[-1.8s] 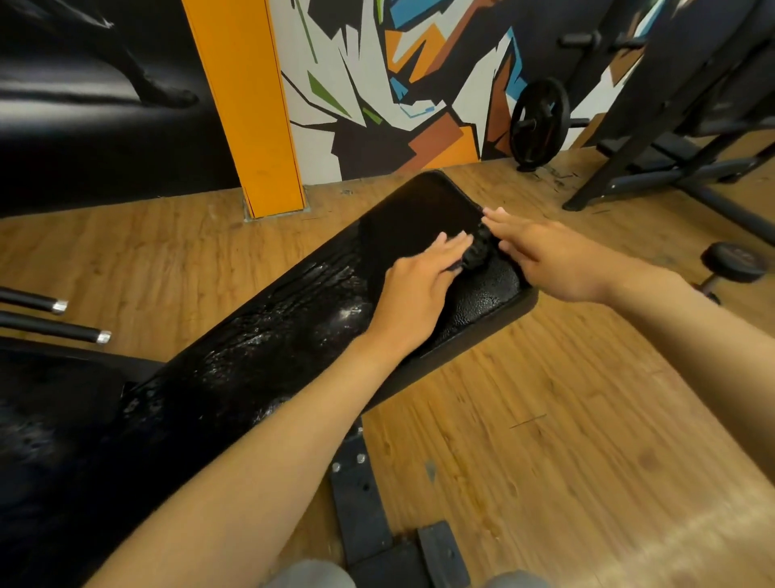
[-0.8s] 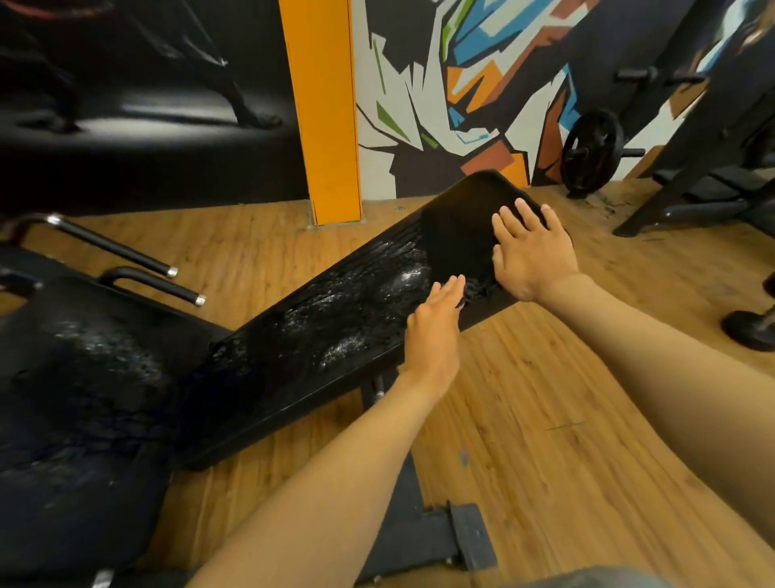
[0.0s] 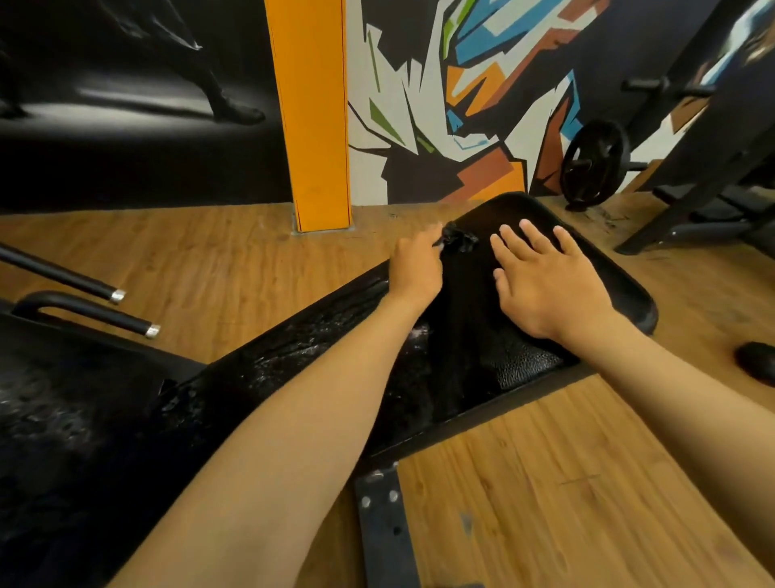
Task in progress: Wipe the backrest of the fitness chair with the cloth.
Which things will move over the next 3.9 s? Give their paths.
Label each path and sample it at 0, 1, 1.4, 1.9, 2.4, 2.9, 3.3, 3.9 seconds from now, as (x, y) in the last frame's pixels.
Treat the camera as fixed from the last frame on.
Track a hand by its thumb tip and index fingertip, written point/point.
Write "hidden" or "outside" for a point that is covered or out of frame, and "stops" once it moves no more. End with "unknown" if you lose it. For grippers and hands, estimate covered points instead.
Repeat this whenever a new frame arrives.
small black cloth: (455, 239) (477, 258) (503, 297) (524, 344) (521, 341) (447, 248) (448, 243) (451, 235)
left hand: (429, 249)/(437, 233) (451, 276)/(462, 242) (468, 312)/(488, 273) (478, 359)/(506, 312) (486, 356)/(508, 306) (418, 256)/(423, 234) (422, 253)/(426, 232) (424, 244)/(426, 222)
right hand: (501, 264)/(500, 229) (496, 269)/(501, 238) (529, 276)/(519, 247) (529, 278)/(522, 241) (520, 276)/(507, 240) (502, 285)/(506, 243) stops

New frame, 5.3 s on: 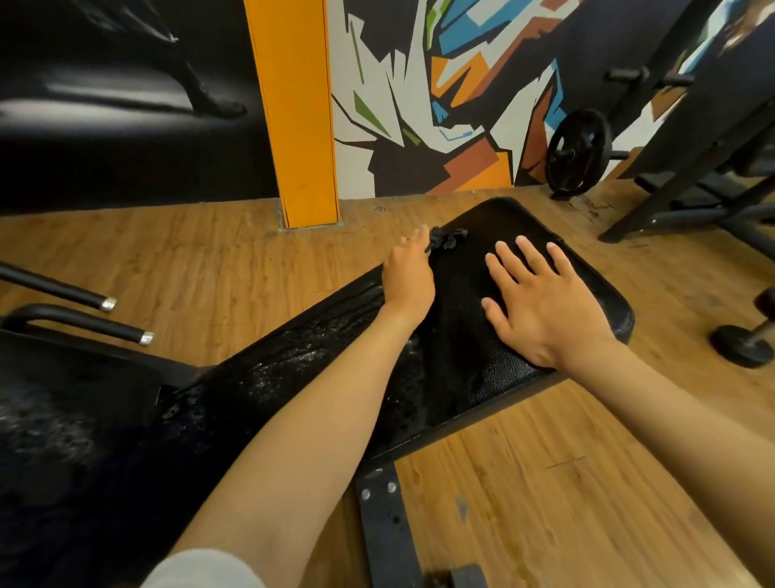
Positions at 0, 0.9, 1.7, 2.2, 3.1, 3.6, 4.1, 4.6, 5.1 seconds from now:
small black cloth: (444, 239) (462, 320) (537, 358) (495, 336) (417, 258) (422, 268) (458, 326) (436, 314) (423, 275)
left hand: (417, 253)/(418, 225) (433, 332)/(441, 296) (496, 382)/(527, 334) (462, 343)/(480, 296) (389, 276)/(394, 247) (393, 289)/(399, 255) (419, 337)/(437, 294) (407, 326)/(415, 287) (390, 285)/(401, 251)
right hand: (485, 294)/(494, 252) (492, 294)/(491, 252) (537, 285)/(515, 247) (507, 288)/(514, 250) (490, 290)/(511, 252) (492, 287)/(512, 251) (491, 288)/(512, 252) (483, 288)/(506, 249) (483, 290)/(505, 251)

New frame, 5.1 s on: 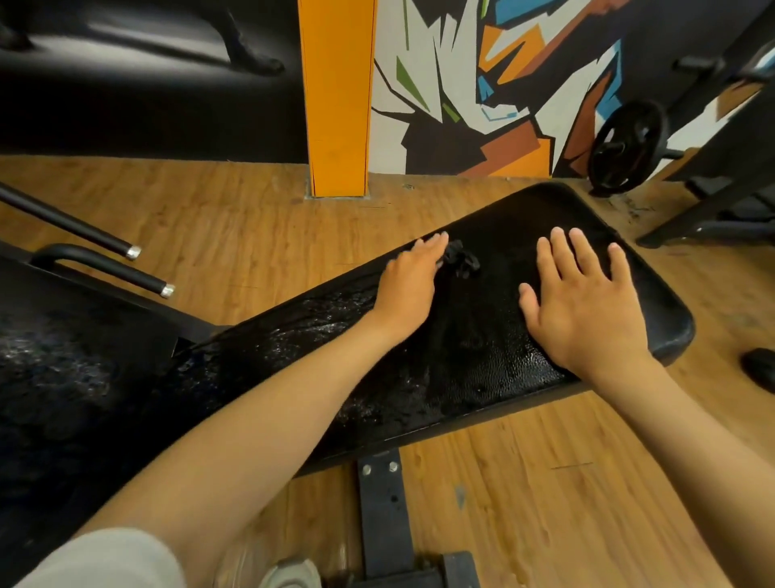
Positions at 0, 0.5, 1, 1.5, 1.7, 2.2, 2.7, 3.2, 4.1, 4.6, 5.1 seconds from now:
small black cloth: (458, 258) (446, 259) (447, 243) (479, 370) (479, 311) (471, 422) (463, 402) (419, 334) (397, 253) (396, 257) (416, 277)
left hand: (421, 265)/(437, 230) (415, 263)/(430, 232) (415, 257)/(425, 220) (440, 384)/(458, 335) (447, 322)/(455, 283) (408, 441)/(453, 387) (425, 426)/(445, 366) (386, 354)/(394, 313) (366, 275)/(374, 243) (365, 275)/(373, 244) (388, 297)/(397, 262)
right hand: (526, 281)/(553, 241) (525, 280)/(554, 242) (524, 281)/(551, 241) (513, 301)/(507, 259) (515, 300)/(507, 259) (511, 295)/(505, 260) (509, 298)/(505, 261) (473, 306)/(483, 263) (441, 307)/(456, 265) (439, 307)/(454, 264) (448, 301)/(454, 262)

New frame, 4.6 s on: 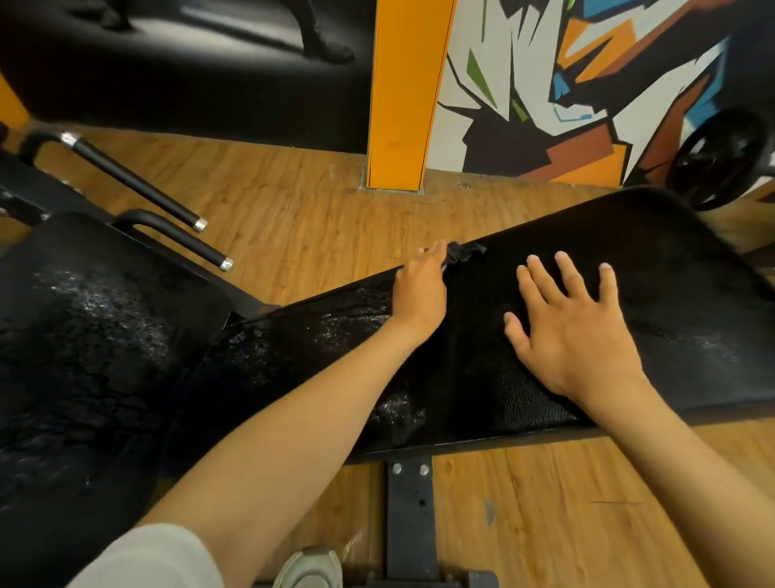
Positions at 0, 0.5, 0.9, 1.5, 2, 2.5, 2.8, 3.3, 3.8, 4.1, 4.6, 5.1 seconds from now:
small black cloth: (460, 253) (482, 277) (509, 312) (495, 322) (464, 258) (463, 254) (472, 314) (473, 315) (484, 333) (488, 398) (427, 415) (422, 430)
left hand: (426, 269)/(438, 238) (449, 295)/(463, 259) (469, 318)/(490, 281) (457, 336)/(475, 290) (433, 267)/(446, 242) (429, 266)/(442, 245) (437, 331)/(450, 286) (445, 326)/(453, 286) (455, 350)/(467, 306) (458, 424)/(472, 367) (397, 446)/(400, 393) (391, 458)/(397, 403)
right hand: (510, 312)/(527, 268) (521, 306)/(528, 265) (546, 304)/(536, 271) (543, 312)/(540, 278) (511, 303)/(516, 268) (509, 306)/(520, 271) (507, 307)/(518, 268) (506, 305)/(516, 264) (513, 323)/(515, 277) (511, 355)/(514, 314) (491, 367)/(513, 322) (489, 368)/(512, 322)

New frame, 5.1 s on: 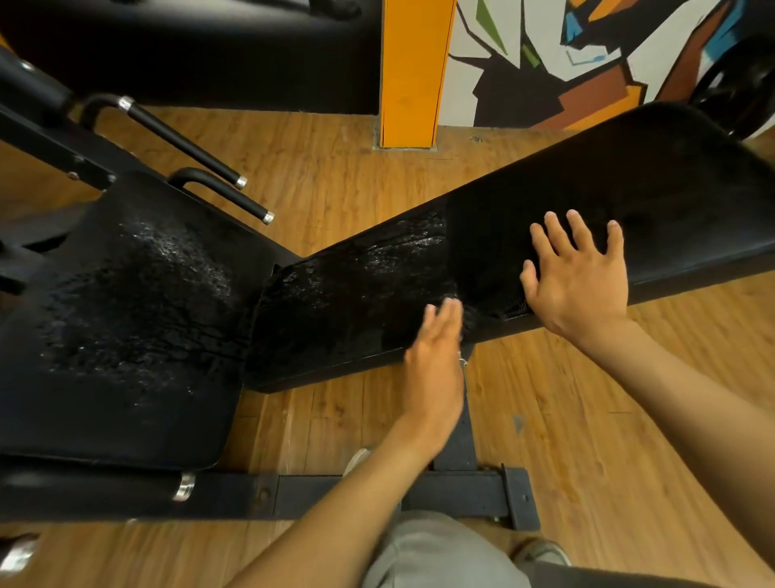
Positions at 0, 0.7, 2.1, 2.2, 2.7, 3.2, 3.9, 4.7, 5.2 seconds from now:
small black cloth: (471, 319) (465, 270) (451, 194) (455, 205) (457, 234) (461, 292) (464, 309) (509, 286) (542, 276)
left hand: (445, 345)/(449, 298) (443, 283)/(448, 247) (429, 205)/(435, 181) (434, 221)/(441, 193) (431, 247)/(440, 218) (438, 306)/(444, 269) (438, 327)/(446, 287) (490, 301)/(492, 262) (515, 288)/(528, 247)
right hand: (528, 259)/(543, 226) (490, 236)/(499, 201) (488, 238)/(501, 207) (487, 237)/(501, 206) (487, 237)/(498, 203) (486, 236)/(498, 204) (504, 232)/(494, 204) (561, 227)/(546, 200) (563, 228)/(559, 195)

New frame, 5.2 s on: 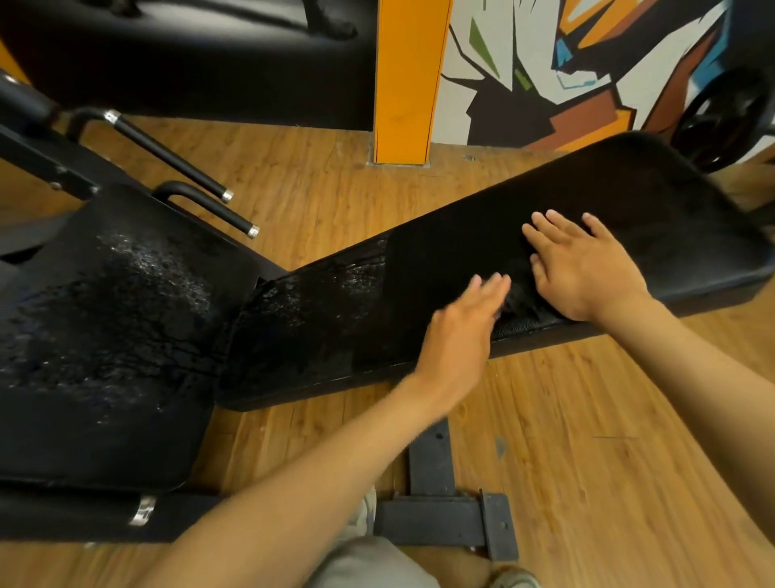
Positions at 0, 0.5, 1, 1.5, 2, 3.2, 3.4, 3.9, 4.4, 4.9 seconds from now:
small black cloth: (511, 303) (491, 299) (409, 233) (390, 225) (394, 237) (416, 237) (419, 274) (457, 240) (485, 230) (502, 236)
left hand: (484, 314)/(497, 273) (462, 320)/(473, 276) (389, 241)/(392, 222) (377, 231)/(386, 222) (380, 245)/(384, 223) (395, 245)/(402, 223) (400, 290)/(407, 259) (431, 259)/(436, 232) (460, 241)/(467, 214) (476, 241)/(493, 213)
right hand: (532, 256)/(530, 222) (520, 258)/(515, 223) (458, 265)/(478, 225) (420, 282)/(446, 241) (419, 281)/(446, 240) (422, 280)/(447, 243) (432, 272)/(440, 247) (502, 255)/(513, 222) (533, 253)/(550, 213) (530, 254)/(552, 214)

